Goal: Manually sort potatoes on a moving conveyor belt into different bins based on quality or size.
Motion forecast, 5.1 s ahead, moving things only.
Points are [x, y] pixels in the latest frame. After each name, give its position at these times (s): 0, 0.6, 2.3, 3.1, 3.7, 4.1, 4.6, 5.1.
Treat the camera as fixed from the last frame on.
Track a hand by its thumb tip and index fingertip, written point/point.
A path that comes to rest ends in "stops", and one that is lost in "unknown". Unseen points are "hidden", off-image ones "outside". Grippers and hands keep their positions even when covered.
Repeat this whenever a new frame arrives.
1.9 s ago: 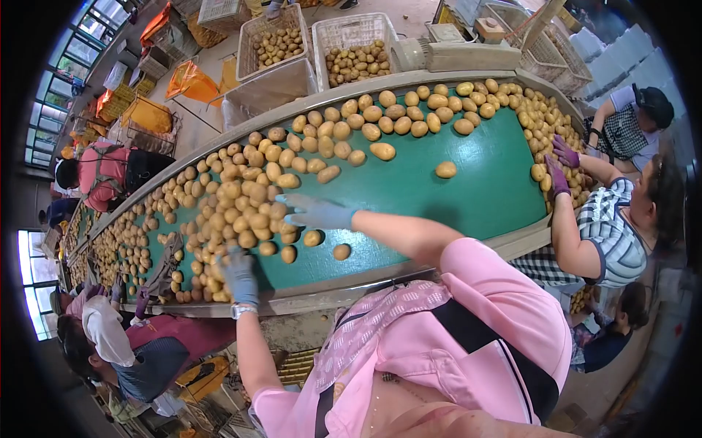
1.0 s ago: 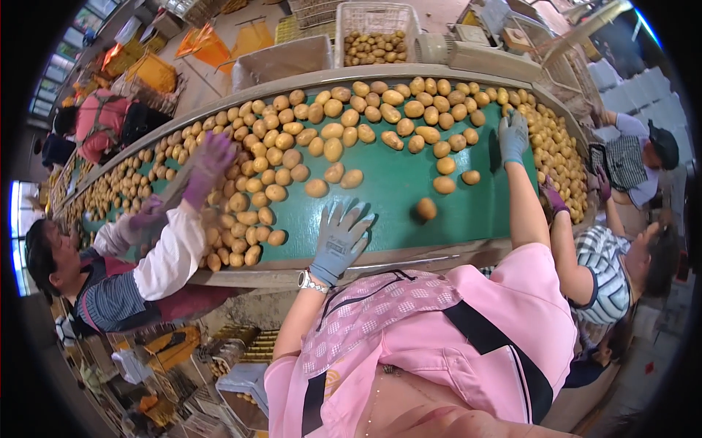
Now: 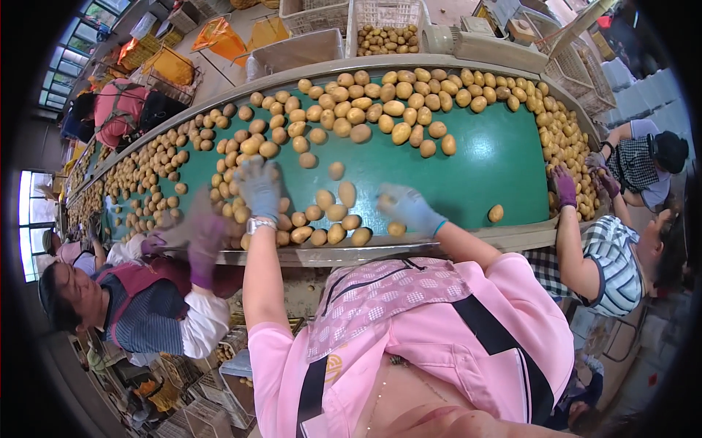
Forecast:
left hand: [274, 179]/[269, 164] [324, 223]/[320, 211] [280, 248]/[269, 235] [386, 261]/[392, 243] [212, 256]/[205, 245] [336, 164]/[338, 139] [196, 209]/[195, 201] [250, 240]/[258, 232]
right hand: [381, 205]/[378, 190] [378, 191]/[373, 183] [330, 202]/[332, 194] [453, 207]/[463, 183] [220, 234]/[217, 219] [330, 213]/[335, 200] [370, 114]/[377, 103] [248, 123]/[243, 127]

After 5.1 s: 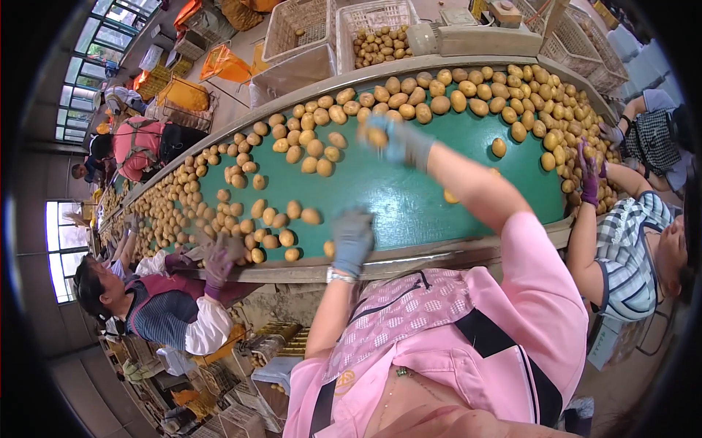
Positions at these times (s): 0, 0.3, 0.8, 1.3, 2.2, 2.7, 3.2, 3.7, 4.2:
oval yellow-brown potato: [376, 137] [387, 21] hidden hidden hidden hidden hidden hidden hidden
oblong brownish potato: hidden hidden [379, 180] [362, 196] [317, 175] [275, 42] hidden hidden hidden
small blemished yellow potato: hidden hidden [393, 195] [383, 213] hidden hidden hidden hidden hidden
left hand: [366, 229]/[372, 222] [302, 233]/[299, 223] [417, 222]/[426, 214] [278, 245]/[274, 236] [268, 244]/[266, 235] [252, 252]/[251, 243] [293, 247]/[296, 236] [277, 267]/[273, 247] [200, 252]/[192, 242]
right hand: [369, 123]/[358, 127] [426, 79]/[431, 67] [383, 188]/[376, 167] [369, 180]/[357, 190] [312, 163]/[289, 189] [290, 88]/[286, 81] [454, 136]/[466, 124] [232, 208]/[226, 188] [253, 223]/[243, 213]

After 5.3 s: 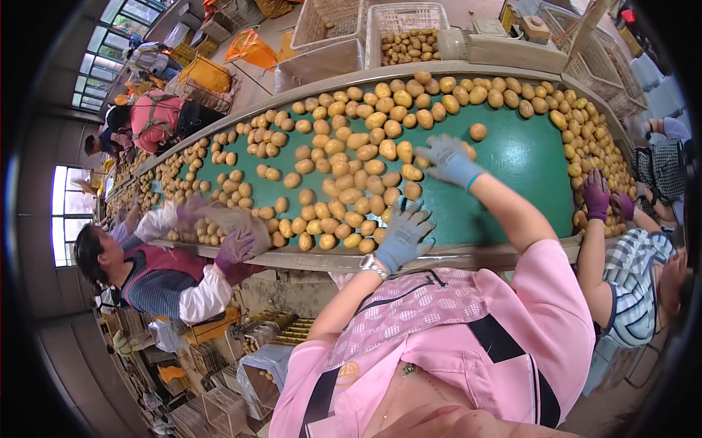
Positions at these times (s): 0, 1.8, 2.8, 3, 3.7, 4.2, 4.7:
round yellow potato: hidden hidden hidden hidden hidden [245, 198] [165, 67]
left hand: [427, 241]/[430, 226] [272, 229]/[268, 217] [290, 251]/[291, 244] [251, 246]/[251, 239] [218, 232]/[215, 220] [206, 240]/[200, 225] [193, 240]/[187, 226]
right hand: [429, 171]/[422, 151] [277, 173]/[269, 171] [291, 171]/[298, 152] [238, 180]/[243, 160] [314, 85]/[326, 76] [240, 206]/[247, 197] [192, 132]/[203, 117]

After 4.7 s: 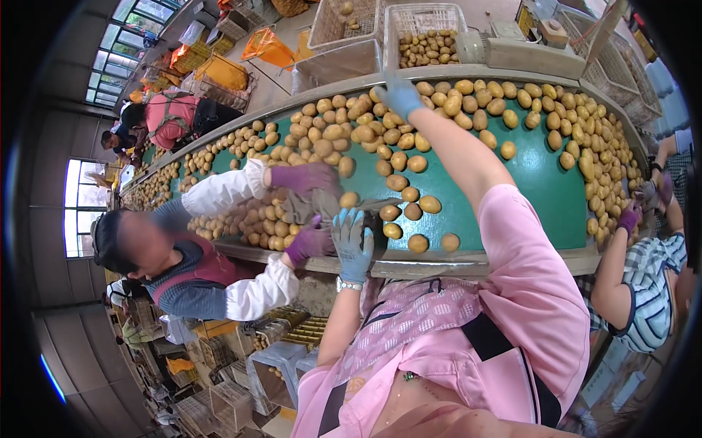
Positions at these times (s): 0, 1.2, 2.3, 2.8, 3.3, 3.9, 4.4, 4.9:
left hand: [368, 231]/[361, 213] [367, 253]/[370, 250] [272, 242]/[265, 227] [256, 244]/[249, 230] [239, 247]/[234, 235] [264, 265]/[265, 251] [219, 242]/[219, 235] [218, 248]/[219, 234]
right hand: [375, 96]/[384, 83] [357, 185]/[360, 160] [372, 228]/[375, 193] [353, 180]/[360, 159] [304, 110]/[311, 85] [373, 151]/[391, 130] [255, 204]/[253, 182] [241, 251]/[242, 224]

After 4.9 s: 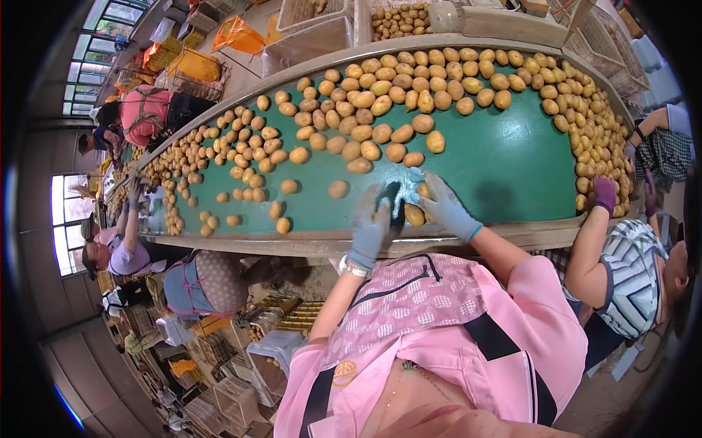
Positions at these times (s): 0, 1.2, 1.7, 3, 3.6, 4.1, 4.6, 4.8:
small brown potato: [414, 215] [314, 217] hidden hidden hidden hidden hidden hidden
left hand: [384, 203]/[381, 185] [299, 215]/[316, 208] [258, 221]/[271, 213] [212, 283]/[202, 284] [257, 232]/[260, 226] [176, 217]/[177, 215] [186, 227]/[181, 219] [185, 227]/[179, 218]
right hand: [417, 201]/[417, 170] [353, 159]/[355, 150] [322, 122]/[330, 115] [355, 134]/[368, 118] [255, 152]/[261, 134] [158, 194]/[158, 179] [332, 58]/[353, 46] [269, 113]/[282, 99]

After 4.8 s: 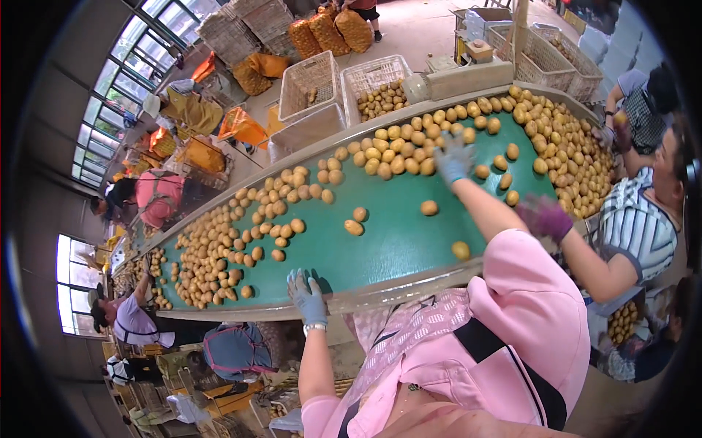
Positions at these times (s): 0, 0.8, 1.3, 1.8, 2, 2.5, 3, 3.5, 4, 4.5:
left hand: [311, 280]/[301, 271] [330, 293]/[327, 281] [271, 304]/[274, 302] [193, 308]/[196, 302] [170, 296]/[169, 291] [251, 307]/[251, 294] [240, 302]/[232, 289] [237, 304]/[230, 291] [228, 305]/[223, 294] [225, 306]/[219, 293]
right hand: [436, 148]/[444, 137] [409, 161]/[410, 148] [268, 241]/[267, 228] [184, 272]/[181, 259] [180, 276]/[176, 269] [357, 200]/[360, 185] [248, 271]/[249, 255] [317, 175]/[327, 164] [221, 299]/[217, 290] [236, 298]/[238, 287]

